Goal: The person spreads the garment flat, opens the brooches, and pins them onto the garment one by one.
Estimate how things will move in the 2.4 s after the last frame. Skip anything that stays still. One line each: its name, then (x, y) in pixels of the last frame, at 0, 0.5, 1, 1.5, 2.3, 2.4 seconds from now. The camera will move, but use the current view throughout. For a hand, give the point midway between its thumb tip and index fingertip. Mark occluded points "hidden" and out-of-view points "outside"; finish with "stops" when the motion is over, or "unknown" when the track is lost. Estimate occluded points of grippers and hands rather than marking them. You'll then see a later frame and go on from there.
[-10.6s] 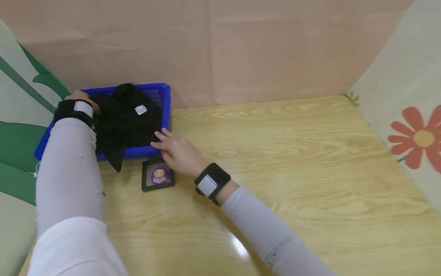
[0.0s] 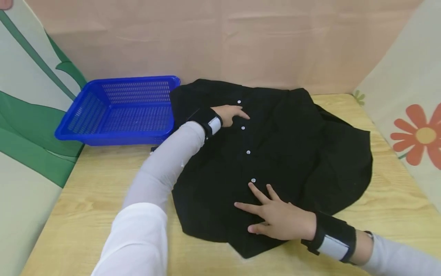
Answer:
black button-up shirt: (260, 159) (263, 159) (268, 158) (272, 156) stops
left hand: (249, 119) (245, 126) (249, 126) (244, 127) (245, 112) (250, 115)
right hand: (252, 216) (263, 214) (285, 208) (306, 194) (334, 161) (333, 163)

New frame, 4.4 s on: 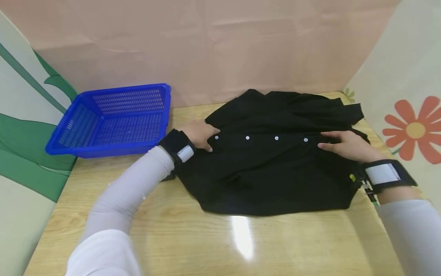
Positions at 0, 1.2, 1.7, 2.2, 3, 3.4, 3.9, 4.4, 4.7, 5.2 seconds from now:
black button-up shirt: (276, 151) (276, 156) (283, 162) (280, 164) (280, 164) (279, 160) (277, 157) (271, 156) (275, 159) (275, 159)
left hand: (226, 142) (235, 179) (260, 192) (246, 159) (252, 183) (269, 192) (284, 192) (289, 193) (256, 175) (226, 170)
right hand: (332, 138) (312, 129) (306, 124) (310, 121) (290, 122) (280, 123) (274, 123) unknown

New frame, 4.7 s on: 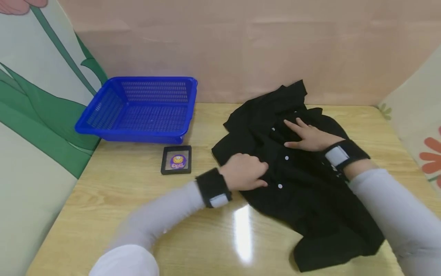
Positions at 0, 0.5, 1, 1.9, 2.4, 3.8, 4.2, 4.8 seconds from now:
black button-up shirt: (298, 169) (298, 168) (294, 168) (289, 166) (286, 167) (287, 167) (284, 171) (278, 172)
left hand: (276, 183) (245, 173) (230, 172) (229, 178) (255, 117) (233, 126) (222, 141) (260, 112)
right hand: (297, 133) (330, 180) (325, 172) (322, 154) (330, 123) (353, 145) unknown

